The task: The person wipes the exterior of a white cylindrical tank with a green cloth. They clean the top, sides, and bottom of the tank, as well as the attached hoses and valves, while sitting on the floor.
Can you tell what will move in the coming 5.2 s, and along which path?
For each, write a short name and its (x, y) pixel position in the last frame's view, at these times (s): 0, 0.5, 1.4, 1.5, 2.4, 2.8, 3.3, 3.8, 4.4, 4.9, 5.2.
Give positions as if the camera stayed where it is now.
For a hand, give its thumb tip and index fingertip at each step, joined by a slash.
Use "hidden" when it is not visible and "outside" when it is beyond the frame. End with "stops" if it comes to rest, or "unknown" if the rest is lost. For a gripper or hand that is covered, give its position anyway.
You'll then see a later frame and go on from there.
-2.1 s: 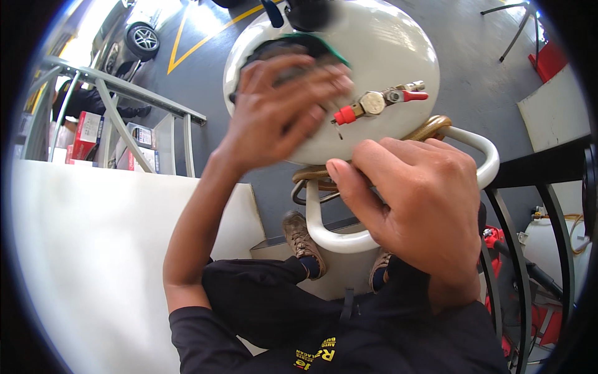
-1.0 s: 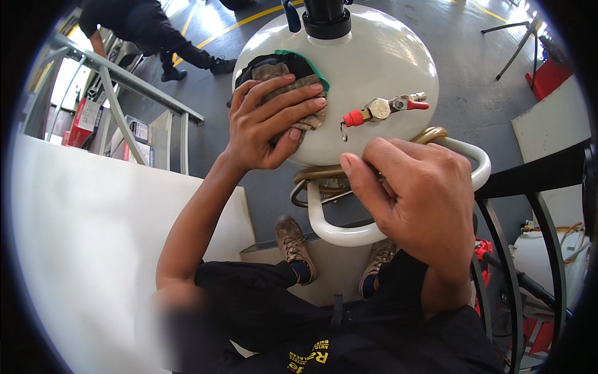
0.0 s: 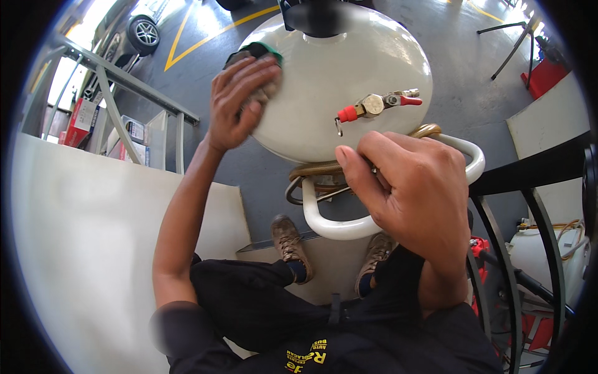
green, black and grey cleaning cloth: (254, 70) (292, 80) (274, 69) (306, 99) (275, 103) (251, 78) (307, 126) (318, 107) (312, 94) (314, 133) (309, 98)
white cylindrical wheeled tank: (332, 82) (332, 82) (332, 82) (332, 82) (328, 94) (328, 99) (343, 91) (378, 84) (384, 91) stops
left hand: (260, 98)/(276, 68) (304, 123)/(325, 90) (298, 97)/(309, 62) (331, 151)/(351, 118) (310, 152)/(325, 118) (246, 74)/(241, 52) (286, 115)/(281, 103) (341, 103)/(312, 78) (319, 75)/(300, 60) (310, 118)/(305, 109) (310, 88)/(297, 71)
right hand: (346, 153)/(374, 170) (350, 155)/(377, 170) (347, 156)/(378, 170) (351, 154)/(380, 169) (362, 147)/(388, 162) (380, 120)/(400, 139) (421, 62)/(439, 89) (485, 48)/(495, 67) (490, 51)/(495, 69) (486, 47)/(491, 65) (492, 54)/(498, 72)

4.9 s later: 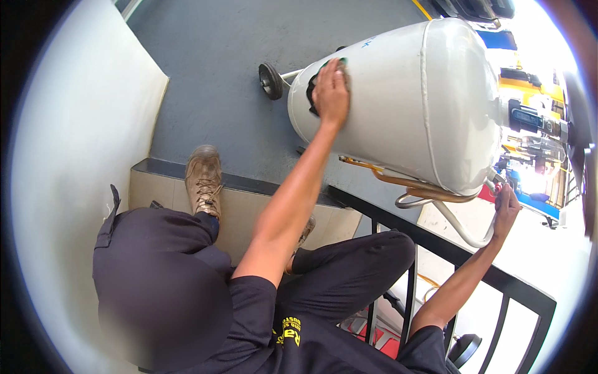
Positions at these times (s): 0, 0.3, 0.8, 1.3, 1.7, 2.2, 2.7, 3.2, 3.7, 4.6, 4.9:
green, black and grey cleaning cloth: (324, 86) (403, 80) (399, 75) (367, 92) (299, 108) (300, 113) (318, 72) (374, 67) (441, 92) (548, 111) (556, 220)
white cylindrical wheeled tank: (400, 105) (404, 107) (404, 107) (402, 113) (402, 112) (401, 119) (404, 118) (406, 121) (401, 113) (487, 145) (540, 211)
left hand: (338, 71)/(336, 58) (419, 79)/(422, 52) (421, 72)/(418, 46) (390, 106)/(386, 69) (293, 94)/(288, 97) (295, 100)/(289, 95) (314, 64)/(318, 56) (380, 75)/(381, 54) (465, 122)/(474, 84) (532, 47)/(520, 49) (578, 227)/(573, 184)
right hand: (507, 183)/(496, 188) (505, 188)/(495, 196) (505, 188)/(494, 195) (508, 194)/(498, 195) (511, 191)/(501, 191) (511, 197)/(502, 198) (515, 197)/(505, 198) (511, 201)/(501, 203) (513, 197)/(501, 202) (500, 165)/(484, 162) (551, 218)/(560, 186)

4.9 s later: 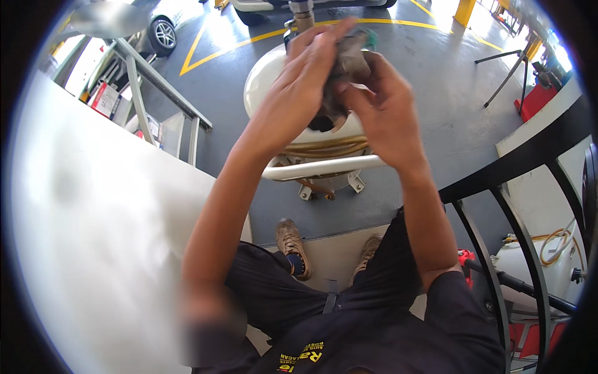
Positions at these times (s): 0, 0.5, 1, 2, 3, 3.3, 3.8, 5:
green, black and grey cleaning cloth: (344, 75) (348, 257) (330, 275) hidden (349, 148) (334, 149) (286, 122) (326, 90)
white cylindrical wheeled tank: (313, 103) (307, 123) (306, 156) (335, 142) (332, 126) (295, 113) (269, 111) (260, 113)
left hand: (337, 48)/(347, 33) (314, 144)/(320, 132) (319, 162)/(317, 123) (345, 181)/(347, 164) (285, 182)/(261, 164) (184, 116)/(193, 131) (161, 127)/(158, 129) (151, 124)/(155, 121)
right hand: (340, 81)/(342, 57) (388, 117)/(384, 112) (327, 263)/(327, 255) (322, 183)/(332, 184) (351, 151)/(356, 141) (335, 143)/(344, 135) (279, 131)/(283, 109) (324, 68)/(320, 58)

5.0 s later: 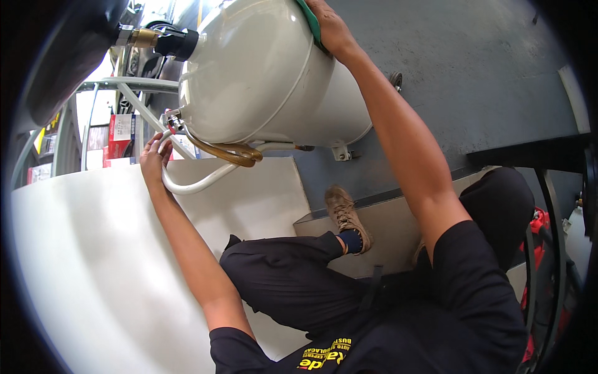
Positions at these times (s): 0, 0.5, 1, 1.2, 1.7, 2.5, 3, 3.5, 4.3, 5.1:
green, black and grey cleaning cloth: (314, 26) (284, 67) (259, 83) (255, 89) (277, 37) (283, 28) (262, 49) (263, 67) (333, 100) (355, 106)
white cylindrical wheeled tank: (273, 75) (270, 75) (270, 80) (272, 76) (268, 87) (275, 79) (271, 83) (272, 83) (270, 88) (261, 98)
left hand: (156, 141)/(160, 135) (157, 141)/(161, 135) (156, 142)/(160, 135) (155, 141)/(159, 135) (154, 145)/(159, 139) (155, 144)/(158, 138) (153, 144)/(157, 138) (153, 145)/(157, 139) (150, 150)/(153, 144) (142, 159)/(146, 156)
right hand: outside (276, 74)/(290, 29) (246, 89)/(260, 47) (240, 98)/(236, 61) (274, 7)/outside (283, 10)/outside (271, 33)/(284, 6) (273, 57)/(293, 21) (341, 97)/(349, 76) (359, 103)/(364, 89)

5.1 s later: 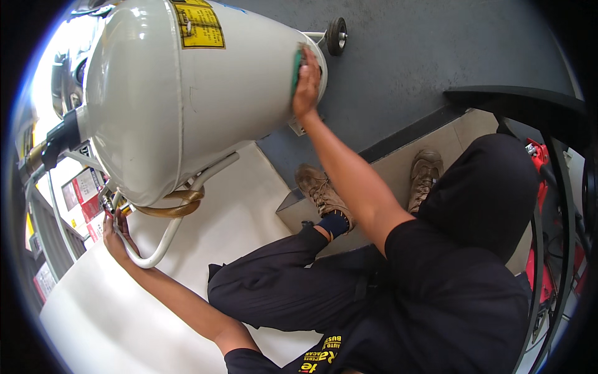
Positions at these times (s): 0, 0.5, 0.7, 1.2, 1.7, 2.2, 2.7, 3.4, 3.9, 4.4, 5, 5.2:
green, black and grey cleaning cloth: (300, 70) (308, 109) (324, 75) (309, 110) (317, 100) (319, 103) (309, 91) (272, 70) (301, 58) (213, 73) (219, 46) (225, 42)
white cylindrical wheeled tank: (196, 93) (197, 93) (194, 93) (194, 98) (194, 99) (194, 103) (193, 102) (190, 102) (188, 97) (192, 108) stops
left hand: (107, 216)/(110, 208) (103, 214)/(107, 208) (101, 213)/(106, 207) (104, 216)/(106, 208) (103, 212)/(104, 203) (105, 214)/(104, 207) (103, 215)/(100, 208) (106, 220)/(96, 217) (103, 217)/(100, 209) (103, 216)/(106, 208) (103, 220)/(104, 211) (103, 224)/(103, 216)
right hand: (303, 66)/(305, 46) (321, 95)/(322, 95) (330, 63)/(329, 59) (322, 94)/(324, 92) (327, 82)/(329, 75) (325, 93)/(325, 79) (303, 87)/(311, 72) (255, 75)/(263, 45) (300, 49)/(297, 30) (213, 83)/(208, 41) (224, 32)/(221, 2) (231, 20)/(225, 0)

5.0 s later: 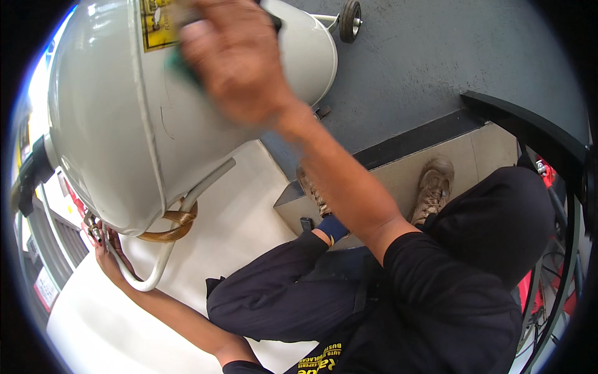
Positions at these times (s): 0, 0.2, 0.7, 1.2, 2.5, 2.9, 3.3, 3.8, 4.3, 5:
green, black and grey cleaning cloth: (206, 42) (212, 36) (208, 26) (322, 25) (268, 39) (274, 145) (255, 163) (249, 179) (238, 179) (269, 162)
white cylindrical wheeled tank: (182, 101) (182, 100) (183, 95) (184, 86) (170, 90) (159, 120) (187, 87) (150, 183) (149, 205) (135, 235)
coiled amber hose: (173, 227) (173, 227) (173, 227) (173, 227) (173, 227) (173, 227) (173, 227) (173, 227) (174, 274) (184, 263)
left hand: (97, 232)/(97, 221) (97, 235)/(97, 224) (97, 232)/(100, 221) (96, 224)/(96, 214) (92, 232)/(90, 207) (93, 249)/(81, 227) (97, 240)/(87, 223) (144, 324)/(129, 278) (160, 318)/(156, 270) (160, 312)/(159, 276)
right hand: (210, 25)/outside (219, 9)/outside (195, 35)/outside (321, 11)/(313, 8) outside (278, 143)/(283, 117) (254, 172)/(242, 155) (252, 183)/(239, 166) (245, 193)/(235, 176) (265, 158)/(253, 140)

